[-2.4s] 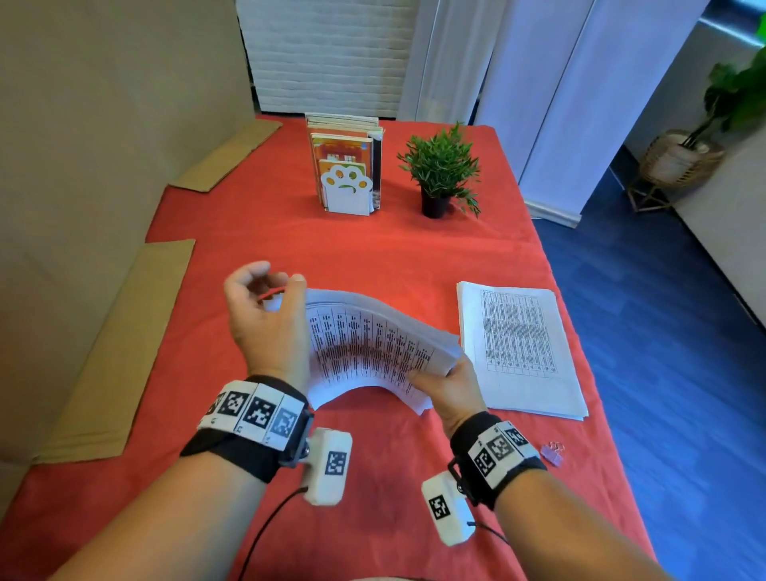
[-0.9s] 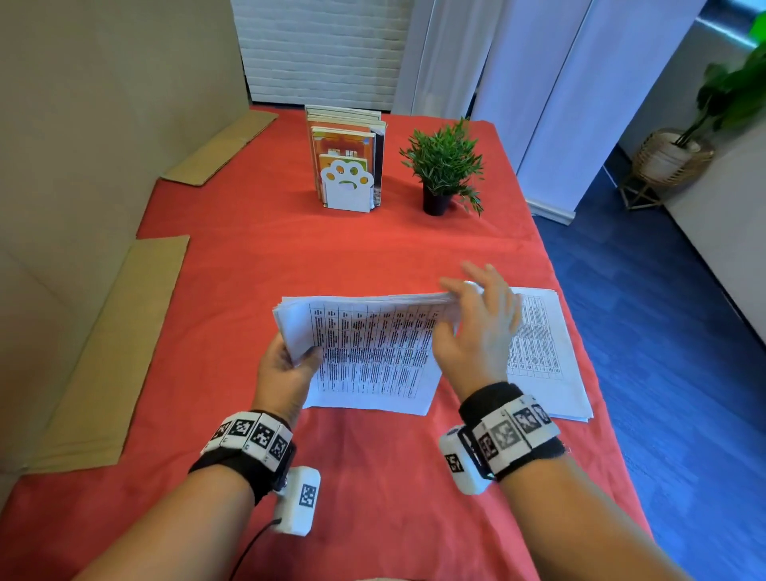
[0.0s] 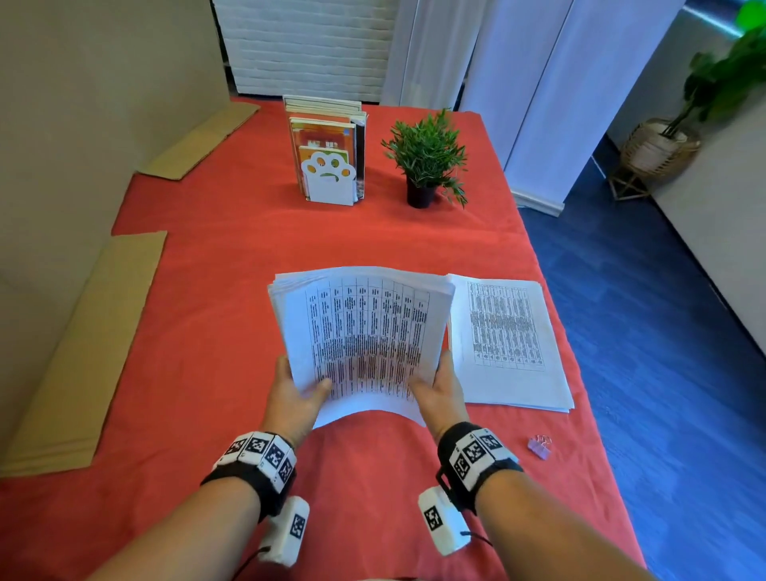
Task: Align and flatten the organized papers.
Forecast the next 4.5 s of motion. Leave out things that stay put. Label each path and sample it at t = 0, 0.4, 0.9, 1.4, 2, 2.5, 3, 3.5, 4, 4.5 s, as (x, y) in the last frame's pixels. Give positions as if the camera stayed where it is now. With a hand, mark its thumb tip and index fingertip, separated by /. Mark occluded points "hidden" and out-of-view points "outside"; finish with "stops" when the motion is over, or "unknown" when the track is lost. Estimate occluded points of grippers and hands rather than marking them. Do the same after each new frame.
stack of printed papers: (364, 343) (385, 368) (379, 402) (378, 402) (396, 478) hidden hidden hidden hidden hidden
stack of printed papers: (507, 341) (507, 341) (505, 338) (499, 322) (390, 384) (400, 344) (386, 378) (366, 355) (365, 354) (359, 366)
left hand: (327, 383)/(307, 353) (342, 381)/(335, 369) (340, 415)/(324, 406) (341, 415)/(314, 402) (330, 380)/(322, 394) (332, 370)/(334, 338) (343, 382)/(325, 357) (333, 351)/(324, 337) (341, 368)/(325, 345) (339, 373)/(332, 353)
right hand: (414, 378)/(418, 359) (469, 353)/(463, 335) (542, 384)/(571, 374) (548, 343)/(546, 324) (442, 404)/(439, 394) (448, 362)/(445, 341) (435, 389)/(443, 346) (434, 349)/(441, 309) (421, 373)/(440, 329) (437, 357)/(471, 278)

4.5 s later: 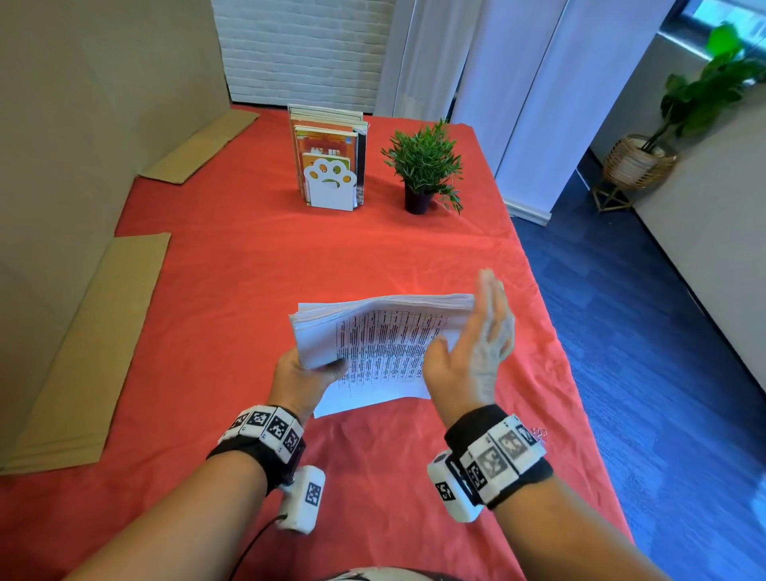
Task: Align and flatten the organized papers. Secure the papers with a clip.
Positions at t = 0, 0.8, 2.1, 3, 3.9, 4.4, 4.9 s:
stack of printed papers: (381, 349) (375, 356) (390, 341) (394, 414) (403, 455) (396, 453) (395, 456)
purple binder clip: (539, 436) (539, 436) (539, 436) (539, 436) (533, 433) (408, 414) (409, 418)
left hand: (348, 366)/(342, 347) (348, 370)/(339, 353) (356, 359)/(350, 349) (364, 412)/(346, 409) (357, 418)/(342, 405) (356, 416)/(354, 409) (381, 360)/(376, 347)
right hand: (445, 347)/(477, 273) (423, 348)/(404, 287) (434, 351)/(447, 337) (443, 385)/(439, 375) (532, 435)/(548, 431) (414, 409)/(414, 415) (414, 412)/(413, 420)

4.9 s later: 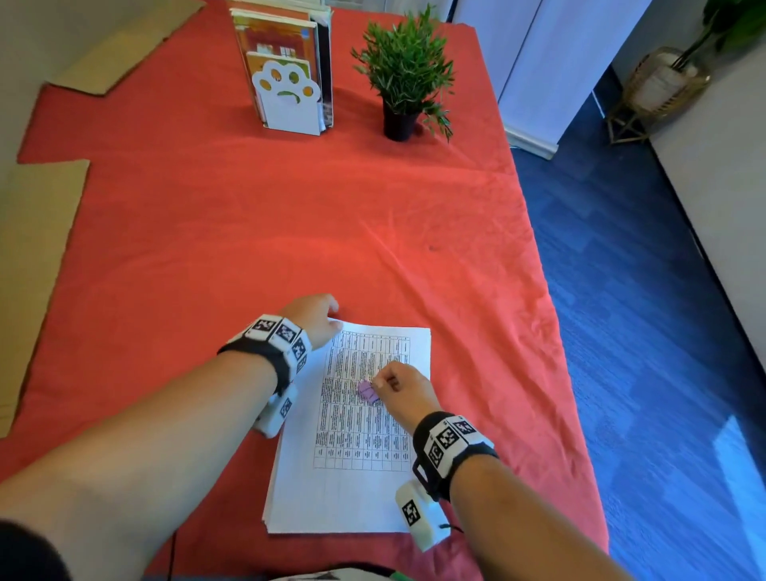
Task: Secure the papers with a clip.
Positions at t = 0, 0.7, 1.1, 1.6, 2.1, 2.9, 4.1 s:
stack of printed papers: (354, 426) (357, 426) (357, 430) (357, 427) (362, 404) (380, 289) (272, 265)
purple binder clip: (367, 391) (373, 319) (364, 325) (367, 322) (363, 310) (380, 196) (282, 204)
left hand: (341, 321)/(337, 305) (349, 335)/(351, 332) (350, 337)/(351, 333) (351, 337)/(352, 332) (348, 322)/(349, 322) (304, 287)/(289, 285) (254, 324)/(255, 301)
right hand: (377, 380)/(375, 389) (383, 321)/(374, 322) (373, 319)/(366, 319) (383, 372)/(367, 365) (383, 317)/(406, 261) (433, 324)/(428, 325) (382, 356)/(382, 342)

